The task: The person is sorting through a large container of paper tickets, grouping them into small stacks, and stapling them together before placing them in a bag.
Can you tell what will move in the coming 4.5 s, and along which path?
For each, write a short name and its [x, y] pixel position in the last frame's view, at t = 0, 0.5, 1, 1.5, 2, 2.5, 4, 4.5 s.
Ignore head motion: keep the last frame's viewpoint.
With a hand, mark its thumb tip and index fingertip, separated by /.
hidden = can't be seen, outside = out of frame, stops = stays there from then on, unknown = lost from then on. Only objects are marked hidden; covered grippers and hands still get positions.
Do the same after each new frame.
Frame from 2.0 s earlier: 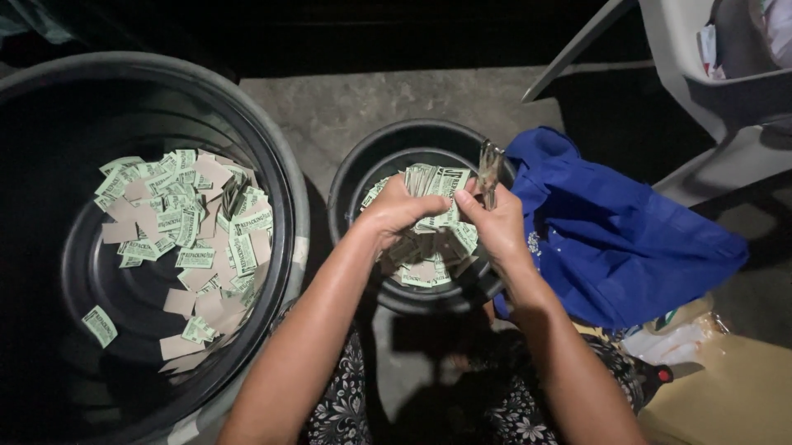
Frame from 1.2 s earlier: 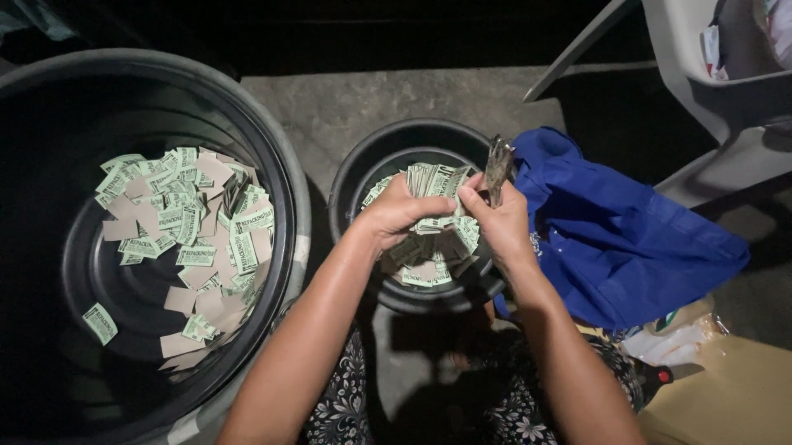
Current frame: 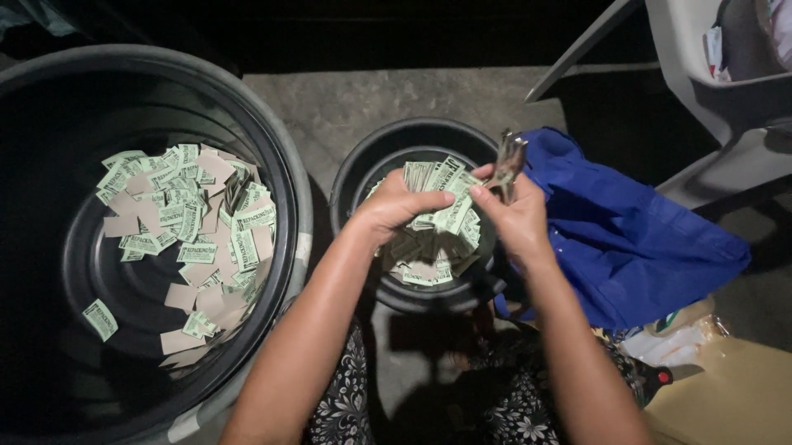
metal plier-style punch: [507, 167] [460, 203] [477, 191] [518, 165] [484, 177] [459, 199] [472, 181] [460, 199]
stack of green paper tickets: [438, 187] [417, 168] [415, 162] [445, 186] [428, 172] [421, 165] stops
left hand: [459, 198]/[448, 184] [432, 174]/[415, 157] [431, 176]/[413, 170] [474, 205]/[460, 194] [443, 178]/[428, 165] [438, 171]/[420, 160] [437, 185]/[410, 166] [442, 184]/[415, 163]
right hand: [473, 186]/[482, 168] [436, 215]/[449, 217] [449, 206]/[465, 212] [475, 182]/[485, 180] [448, 194]/[461, 195] [439, 209]/[456, 224] [445, 201]/[452, 201] [441, 213]/[458, 225]

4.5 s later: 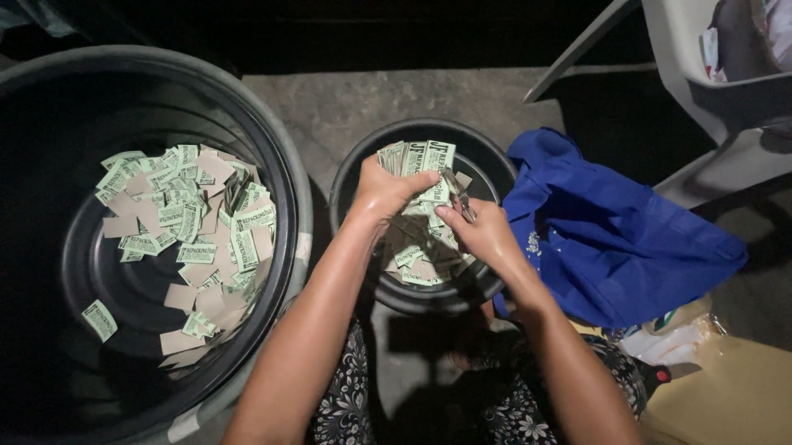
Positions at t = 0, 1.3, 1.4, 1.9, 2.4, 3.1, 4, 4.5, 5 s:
metal plier-style punch: [458, 198] [460, 193] [463, 189] [460, 195] [477, 173] [460, 198] [460, 197] [515, 163] [504, 168]
stack of green paper tickets: [417, 164] [415, 164] [415, 164] [418, 165] [428, 171] [419, 165] [420, 166] [440, 178] [427, 173]
left hand: [440, 182]/[413, 161] [437, 176]/[419, 161] [436, 175]/[417, 159] [438, 179]/[417, 164] [459, 178]/[447, 175] [446, 182]/[418, 163] [435, 185]/[407, 165] [449, 196]/[424, 177] [446, 187]/[422, 170]
right hand: [439, 211]/[457, 224] [440, 201]/[453, 211] [443, 198]/[457, 208] [440, 208]/[459, 222] [441, 196]/[461, 189] [436, 207]/[451, 217] [439, 206]/[457, 218] [466, 184]/[478, 182] [467, 186]/[477, 184]

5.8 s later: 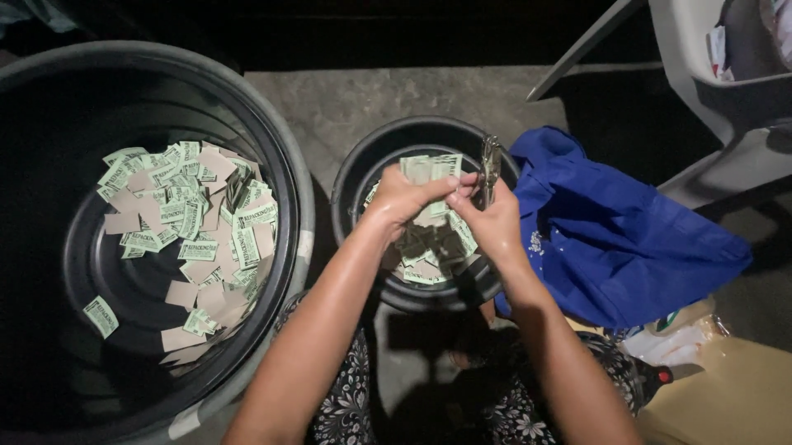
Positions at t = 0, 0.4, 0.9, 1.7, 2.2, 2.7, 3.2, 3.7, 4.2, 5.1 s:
metal plier-style punch: [489, 171] [476, 183] [459, 196] [476, 179] [465, 190] [467, 193] [504, 165] [506, 164] [511, 164] [463, 197]
stack of green paper tickets: [431, 176] [418, 166] [421, 166] [422, 170] [419, 162] [422, 165] [426, 170] [439, 177] [442, 177] [426, 162]
left hand: [455, 184]/[442, 183] [431, 179]/[410, 164] [442, 180]/[420, 163] [442, 180]/[429, 169] [443, 169]/[417, 151] [438, 178]/[419, 163] [440, 182]/[423, 164] [447, 190]/[422, 174] [457, 186]/[441, 170] [439, 174]/[424, 153]
right hand: [447, 196]/[466, 180] [450, 199]/[459, 205] [440, 209]/[460, 223] [450, 196]/[460, 197] [443, 206]/[452, 209] [441, 197]/[453, 208] [463, 198]/[471, 181] [462, 186]/[480, 178] [466, 183]/[481, 179] [437, 206]/[453, 217]

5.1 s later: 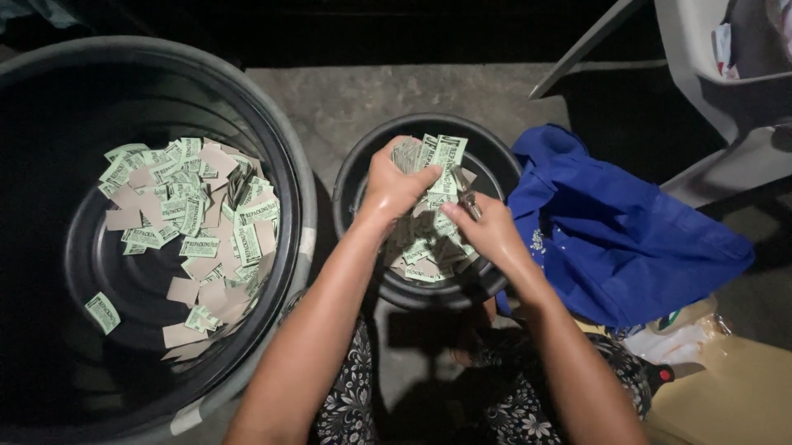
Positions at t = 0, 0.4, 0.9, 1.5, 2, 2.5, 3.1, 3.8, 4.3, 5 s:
metal plier-style punch: [465, 194] [499, 174] [500, 168] [465, 187] [465, 192] [487, 173] [525, 160] [504, 166] [520, 165] [509, 165]
stack of green paper tickets: [428, 159] [411, 156] [438, 171] [419, 153] [424, 159] [433, 169] [445, 186] [432, 169] [446, 177] [438, 168]
left hand: [442, 171]/[426, 150] [436, 164]/[416, 155] [453, 180]/[440, 167] [432, 164]/[417, 148] [437, 165]/[420, 155] [455, 179]/[446, 174] [468, 213]/[457, 192] [453, 173]/[431, 155] [457, 185]/[440, 176] [449, 182]/[424, 164]
right hand: [439, 203]/[455, 215] [468, 191]/[477, 193] [459, 188]/[473, 180] [441, 203]/[456, 206] [440, 201]/[458, 210] [448, 194]/[467, 188] [475, 183]/[490, 176] [459, 192]/[474, 181] [470, 185]/[483, 179] [471, 182]/[476, 182]

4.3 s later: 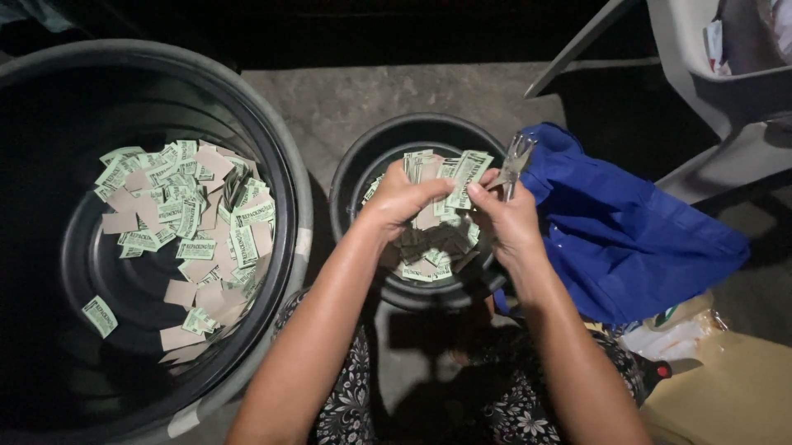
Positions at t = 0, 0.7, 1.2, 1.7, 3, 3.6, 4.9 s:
metal plier-style punch: [515, 163] [504, 164] [463, 190] [471, 193] [455, 199] [491, 169] [459, 194]
stack of green paper tickets: [442, 177] [434, 167] [417, 153] [419, 154] [413, 161] [412, 161] [420, 160]
left hand: [452, 184]/[435, 176] [444, 181]/[419, 164] [426, 167]/[401, 146] [429, 167]/[407, 151] [431, 162]/[415, 149] [442, 179]/[425, 171] [441, 167]/[425, 148]
right hand: [466, 184]/[479, 178] [466, 181]/[472, 182] [438, 198]/[447, 204] [445, 204]/[458, 213] [432, 208]/[446, 216] [458, 188]/[464, 184] [440, 204]/[459, 214]

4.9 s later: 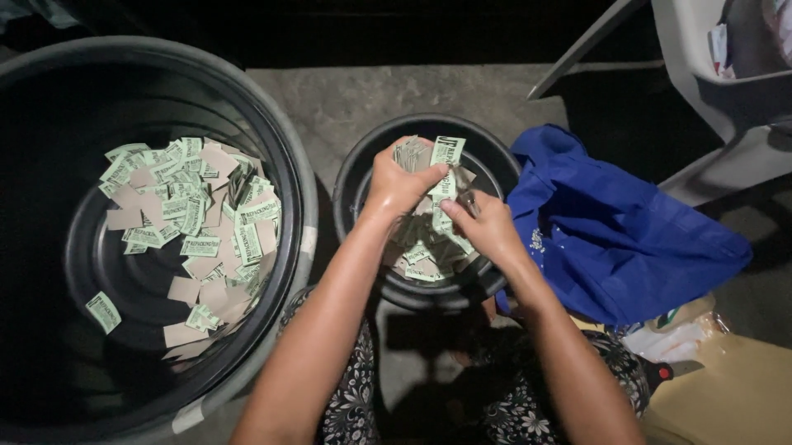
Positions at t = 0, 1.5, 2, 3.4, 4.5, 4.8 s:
metal plier-style punch: [464, 194] [505, 163] [509, 159] [515, 162] [513, 159] [524, 157]
stack of green paper tickets: [427, 159] [436, 166] [435, 164] [432, 166] [451, 198] [445, 177]
left hand: [447, 167]/[432, 147] [465, 179]/[448, 168] [453, 175]/[424, 164] [432, 158]/[421, 154] [463, 217]/[451, 202] [454, 182]/[435, 161]
right hand: [445, 204]/[464, 214] [455, 194]/[471, 168] [459, 194]/[471, 172] [476, 192]/[488, 180] [468, 191]/[482, 165] [490, 173]/[496, 171]

